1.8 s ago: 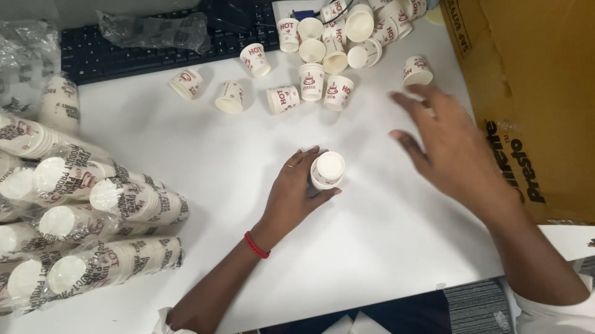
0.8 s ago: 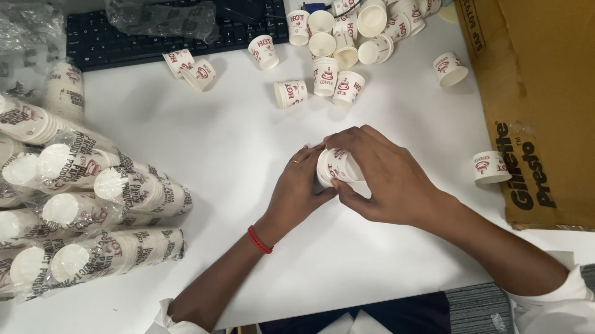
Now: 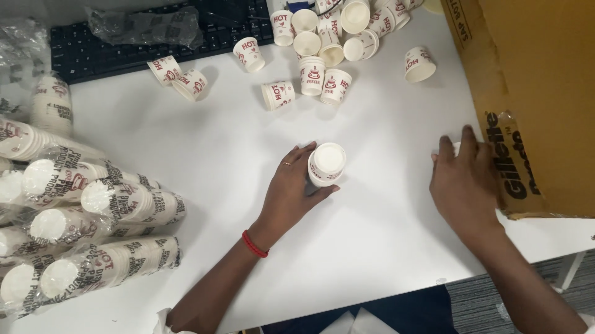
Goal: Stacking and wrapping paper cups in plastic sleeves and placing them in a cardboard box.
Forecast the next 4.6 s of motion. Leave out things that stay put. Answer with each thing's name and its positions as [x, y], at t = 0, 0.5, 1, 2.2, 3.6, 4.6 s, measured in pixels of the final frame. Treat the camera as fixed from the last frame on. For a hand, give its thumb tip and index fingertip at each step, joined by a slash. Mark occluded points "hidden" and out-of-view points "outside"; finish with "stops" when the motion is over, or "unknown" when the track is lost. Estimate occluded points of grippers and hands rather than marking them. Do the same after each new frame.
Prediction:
white paper cup with red print: [457, 148] [370, 155] [330, 168] hidden hidden hidden
white paper cup with red print: [278, 95] [278, 95] [278, 95] [305, 135] hidden hidden
clear printed plastic sleeve: [146, 27] [146, 27] [146, 27] [146, 27] [146, 27] [225, 97]
left hand: [338, 189]/[324, 153] [342, 192]/[328, 156] [338, 194]/[332, 163] [318, 154]/[304, 120] [190, 99]/[153, 85] [254, 147]/[255, 142]
right hand: [434, 159]/[447, 142] [361, 154]/[359, 140] [322, 184]/[330, 176] [336, 106]/[331, 72] [365, 160]/[357, 101] [364, 157]/[374, 146]

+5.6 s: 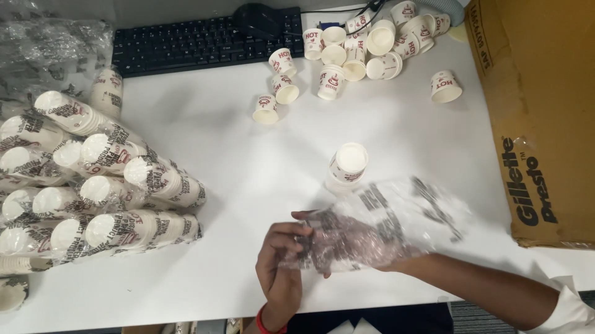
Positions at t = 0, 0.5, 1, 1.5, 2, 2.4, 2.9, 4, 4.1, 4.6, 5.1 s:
tall stack of paper cups: [347, 167] [347, 167] [347, 167] [345, 169] [346, 182] [320, 175] [339, 170] [338, 167] [321, 177] [327, 197] [357, 189]
clear printed plastic sleeve: [377, 225] [339, 283] [426, 227] [389, 165] [348, 174] [317, 170] [340, 167] [337, 166] [321, 176] [325, 197] [357, 191]
left hand: [289, 247]/[296, 243] [312, 241]/[305, 211] [331, 168]/[340, 151] [329, 178]/[334, 155] [328, 215]/[333, 182] [340, 213]/[329, 181] [325, 202]/[320, 198] [344, 216]/[324, 229] [353, 228]/[335, 233] [374, 255]/[356, 248] [346, 232]/[340, 227]
right hand: [325, 226]/[305, 229] [357, 250]/[353, 246] [380, 167]/[364, 144] [364, 185]/[366, 162] [362, 203]/[349, 185] [356, 202]/[349, 183] [345, 220]/[352, 201] [360, 197]/[373, 203] [363, 193]/[370, 199] [372, 200]/[385, 210] [400, 206]/[397, 205]

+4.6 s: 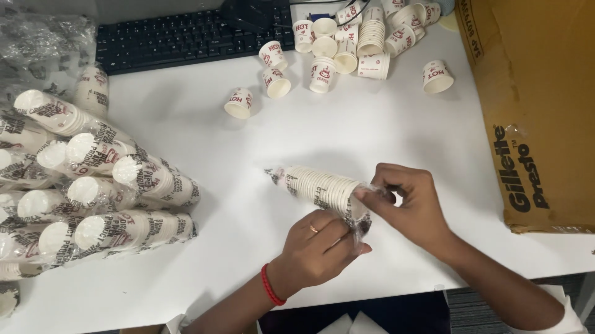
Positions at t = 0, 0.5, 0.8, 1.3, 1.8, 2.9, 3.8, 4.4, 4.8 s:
tall stack of paper cups: [324, 190] [355, 180] [346, 180] [349, 194] [349, 191] [248, 188] [131, 133] [154, 128] [154, 128]
clear printed plastic sleeve: [323, 190] [354, 182] [346, 180] [349, 194] [349, 191] [249, 188] [131, 133] [154, 128] [154, 128]
left hand: [373, 248]/[355, 241] [346, 225]/[339, 220] [322, 202]/[332, 191] [361, 218]/[350, 203] [365, 211]/[362, 204] [276, 201]/[251, 177] [151, 153]/[146, 126] [270, 165]/[269, 139] [290, 113]/[275, 72]
right hand: [369, 192]/[382, 202] [399, 197]/[396, 197] [375, 208]/[372, 181] [368, 205]/[359, 202] [362, 211]/[365, 205] [321, 208]/[316, 199] [320, 212]/[314, 209] [323, 204]/[316, 202] [373, 126]/[370, 107]

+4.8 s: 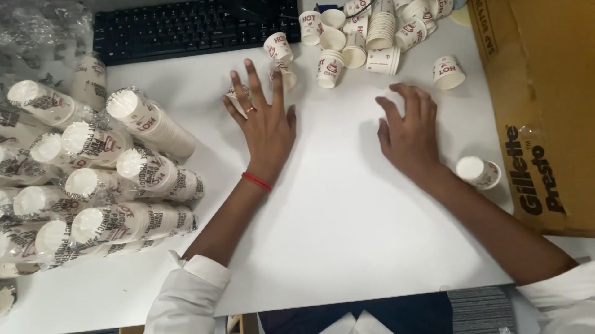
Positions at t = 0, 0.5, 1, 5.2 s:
white paper cup with red print: [238, 98] [246, 107] [340, 168] [349, 171]
white paper cup with red print: [478, 172] [469, 129] [413, 133] [371, 110]
left hand: [294, 111]/[280, 69] [255, 115]/[253, 90] [351, 178]/[348, 148] outside
right hand: [381, 125]/[378, 106] [430, 146]/[441, 123] [416, 160]/[421, 122] unknown

